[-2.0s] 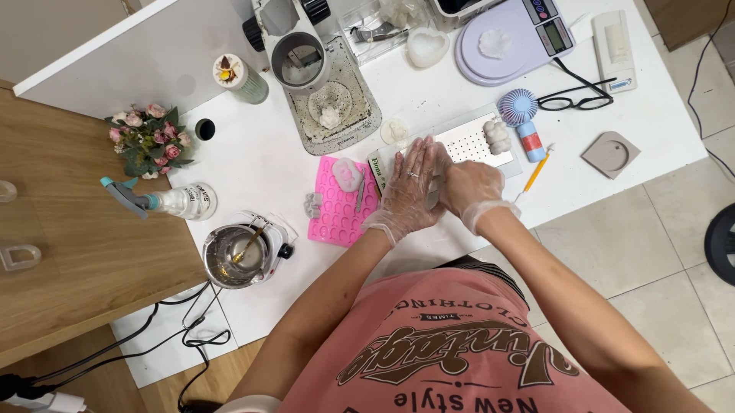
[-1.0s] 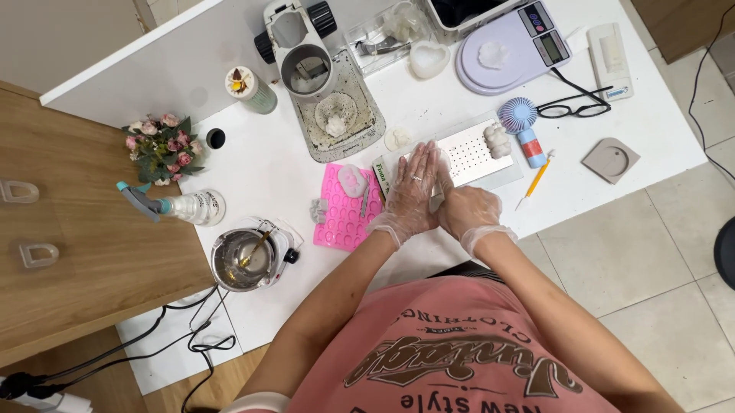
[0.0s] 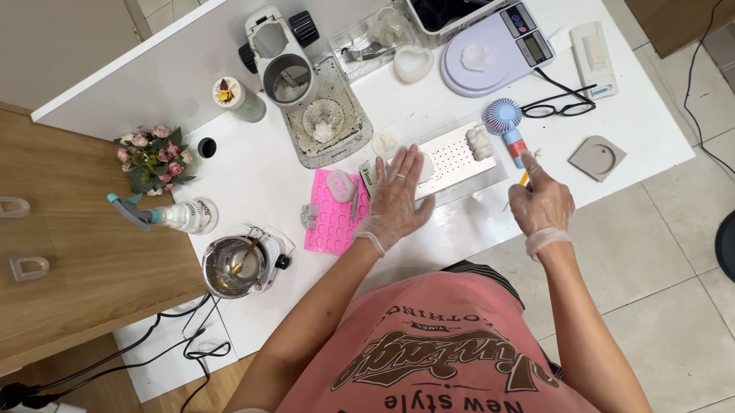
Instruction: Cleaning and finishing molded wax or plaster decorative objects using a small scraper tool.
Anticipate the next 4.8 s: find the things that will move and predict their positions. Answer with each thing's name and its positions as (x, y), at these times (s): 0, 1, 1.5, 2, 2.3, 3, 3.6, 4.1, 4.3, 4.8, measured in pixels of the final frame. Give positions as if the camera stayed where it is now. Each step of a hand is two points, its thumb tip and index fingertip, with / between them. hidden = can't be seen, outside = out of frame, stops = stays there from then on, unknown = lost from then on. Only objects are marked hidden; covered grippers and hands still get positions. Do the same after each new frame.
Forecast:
yellow scraper tool: (524, 180) (524, 180) (524, 180) (524, 180) (534, 179) (552, 177) (206, 289) stops
white petal mold half, ridged: (420, 168) (409, 180) (398, 185) (381, 195) (375, 206) (266, 267) (210, 286) (213, 280) (217, 279) (225, 281)
white petal mold half, hollow: hidden (409, 183) (399, 188) (382, 198) (376, 209) (268, 263) (217, 280) (219, 272) (222, 271) (231, 275)
left hand: (431, 195)/(417, 153) (404, 187)/(385, 178) (389, 187)/(373, 186) (372, 201)/(372, 199) (362, 214)/(363, 208) (249, 275)/(257, 251) (197, 293)/(207, 279) (203, 290)/(211, 276) (206, 288)/(215, 276) (213, 290)/(224, 277)
right hand: (520, 191)/(528, 156) (467, 221)/(457, 203) (448, 201)/(437, 178) (395, 188)/(383, 160) (460, 182)/(459, 176) (541, 182)/(540, 192) (232, 271)/(232, 272) stops

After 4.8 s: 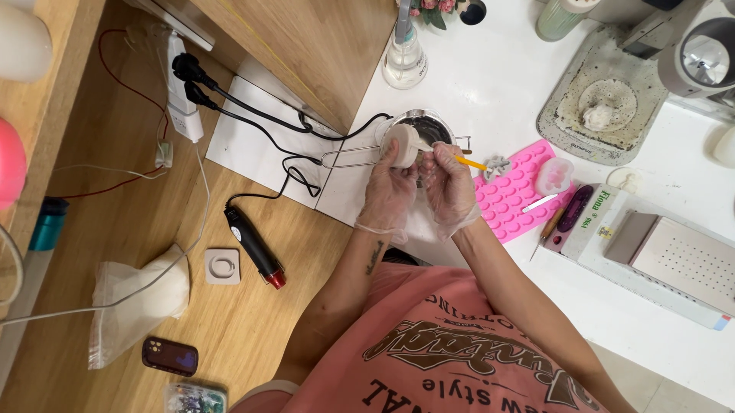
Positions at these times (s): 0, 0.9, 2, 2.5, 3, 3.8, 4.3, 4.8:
yellow scraper tool: (462, 159) (471, 157) (469, 157) (468, 151) (482, 153) (485, 144) (457, 155) (458, 162)
white petal mold half, ridged: (399, 145) (402, 154) (403, 161) (407, 163) (411, 156) (406, 146) (410, 141) (412, 141)
white petal mold half, hollow: (410, 146) (412, 152) (411, 157) (411, 155) (412, 147) (413, 141) (414, 133) (414, 131)
left hand: (391, 143)/(397, 140) (394, 151)/(401, 142) (402, 158)/(405, 144) (410, 166)/(410, 148) (419, 164)/(413, 145) (400, 144)/(407, 129) (408, 141)/(410, 122) (411, 145)/(404, 126)
right hand: (440, 149)/(440, 151) (447, 145)/(445, 152) (445, 145)/(440, 151) (444, 143)/(442, 147) (455, 146)/(456, 149) (462, 141)/(462, 148) (424, 146)/(425, 132) (421, 144)/(421, 138)

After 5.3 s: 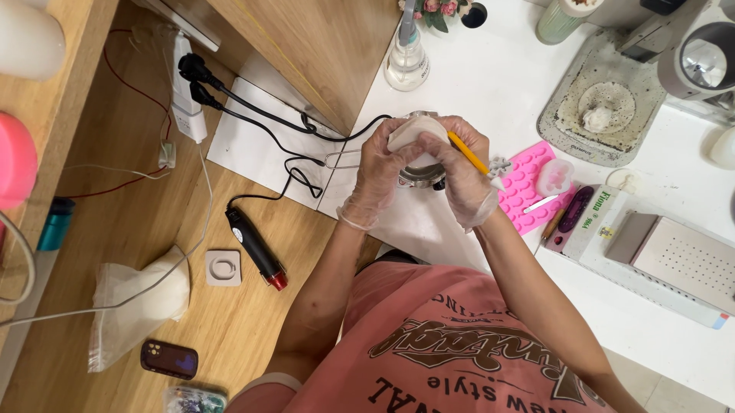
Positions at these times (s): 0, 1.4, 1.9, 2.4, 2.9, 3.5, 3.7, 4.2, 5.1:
yellow scraper tool: (466, 151) (471, 145) (465, 150) (456, 149) (470, 137) (482, 139) (480, 134) (484, 129) (531, 120)
white petal mold half, ridged: (417, 139) (414, 120) (417, 119) (412, 119) (422, 121) (429, 126) (431, 126) (438, 124) (468, 115)
white petal mold half, hollow: (418, 128) (417, 111) (420, 110) (416, 110) (425, 112) (427, 116) (427, 115) (434, 114) (462, 103)
left hand: (422, 143)/(416, 126) (407, 122)/(412, 103) (409, 121)/(419, 105) (402, 120)/(419, 109) (413, 122)/(421, 105) (424, 130)/(421, 112) (431, 131)/(423, 110) (440, 127)/(432, 106) (464, 114)/(465, 95)
right hand: (426, 138)/(425, 131) (432, 129)/(442, 111) (429, 128)/(435, 124) (418, 134)/(429, 130) (432, 122)/(436, 115) (437, 124)/(439, 118) (437, 129)/(439, 109) (445, 118)/(443, 106) (490, 100)/(487, 91)

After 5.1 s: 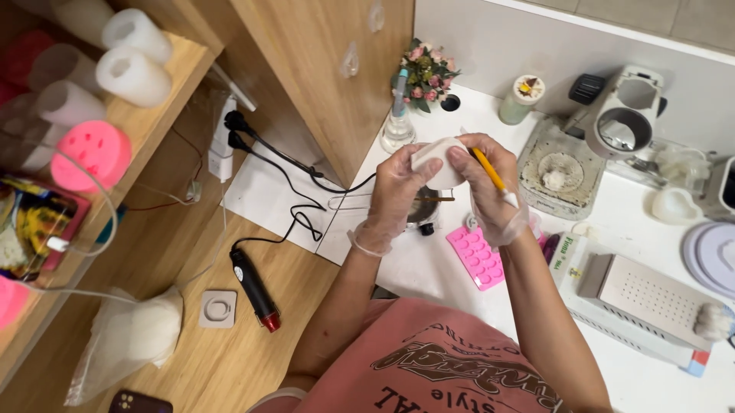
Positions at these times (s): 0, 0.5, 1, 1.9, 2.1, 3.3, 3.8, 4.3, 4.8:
yellow scraper tool: (488, 170) (495, 171) (508, 165) (480, 176) (451, 188) (525, 162) (555, 172) (559, 175) (508, 204)
white petal mold half, ridged: (440, 164) (443, 162) (452, 157) (434, 168) (429, 169) (496, 137) (501, 137) (513, 141) (474, 147)
white petal mold half, hollow: (435, 155) (439, 151) (446, 153) (433, 171) (427, 173) (434, 156) (429, 152) (446, 150) (447, 156)
left hand: (437, 162)/(438, 149) (444, 174)/(438, 143) (457, 179)/(451, 142) (398, 147)/(429, 143) (399, 149)/(431, 142) (395, 147)/(419, 140) (387, 147)/(413, 137) (401, 151)/(432, 136) (410, 149)/(445, 141)
right hand: (456, 152)/(454, 147) (465, 151)/(459, 143) (475, 144)/(470, 144) (436, 184)/(463, 130) (427, 205)/(431, 148) (529, 135)/(491, 123) (521, 142)/(497, 127) (523, 152)/(516, 127) (481, 162)/(475, 132)

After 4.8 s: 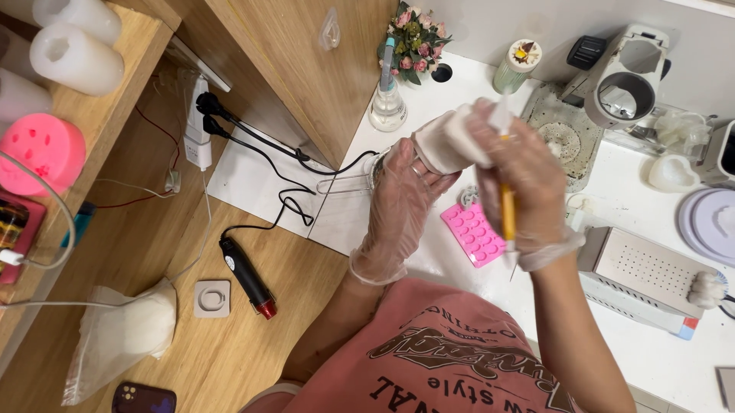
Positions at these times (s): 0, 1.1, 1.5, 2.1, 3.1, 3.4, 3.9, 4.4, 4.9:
yellow scraper tool: (506, 195) (496, 173) (493, 175) (488, 180) (562, 161) (578, 166) (565, 173) (475, 186) (501, 173)
white petal mold half, ridged: (469, 134) (437, 166) (434, 169) (430, 172) (528, 125) (561, 137) (525, 140) (447, 162) (451, 169)
white petal mold half, hollow: (440, 145) (434, 163) (431, 166) (427, 169) (435, 159) (437, 152) (444, 153) (441, 165) (448, 172)
left hand: (399, 140)/(438, 127) (429, 163)/(436, 154) (426, 166)/(431, 155) (423, 168)/(426, 154) (386, 151)/(421, 145) (388, 148)/(423, 140) (408, 153)/(428, 143) (443, 167)/(456, 160) (438, 172)/(448, 158)
right hand: (476, 151)/(469, 119) (457, 164)/(457, 152) (454, 168)/(454, 155) (449, 173)/(452, 159) (556, 130)/(525, 104) (605, 138)/(561, 122) (515, 166)/(540, 120) (436, 197)/(451, 131) (458, 171)/(455, 156)

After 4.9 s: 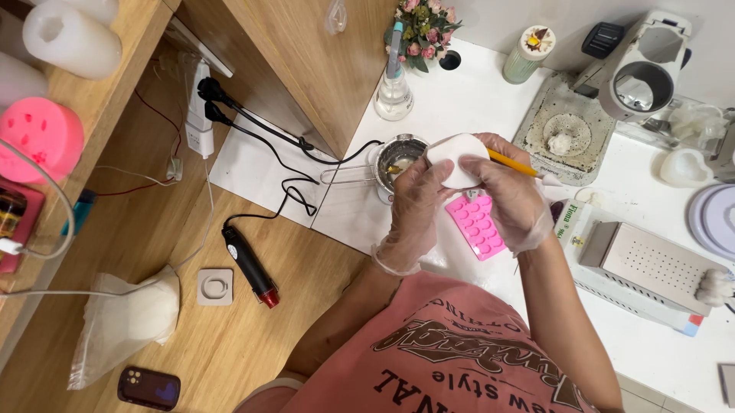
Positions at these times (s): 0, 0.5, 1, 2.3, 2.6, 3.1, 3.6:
yellow scraper tool: (510, 163) (508, 168) (485, 185) (626, 187) (711, 227) outside (705, 351)
white petal mold half, ridged: (458, 159) (458, 164) (459, 161) (610, 149) (695, 182) outside (678, 321)
white petal mold half, hollow: (455, 163) (454, 166) (454, 165) (497, 153) (565, 162) (611, 258) (618, 268)
left hand: (445, 163)/(454, 148) (445, 169)/(453, 155) (447, 162)/(456, 152) (447, 145)/(484, 133) (518, 149)/(551, 144) (629, 234)/(617, 244) (646, 251)/(627, 238)
right hand: (465, 162)/(462, 146) (461, 163)/(463, 151) (439, 199)/(459, 130) (656, 155)/(615, 122) outside/(696, 153) outside (697, 323)/(691, 315)

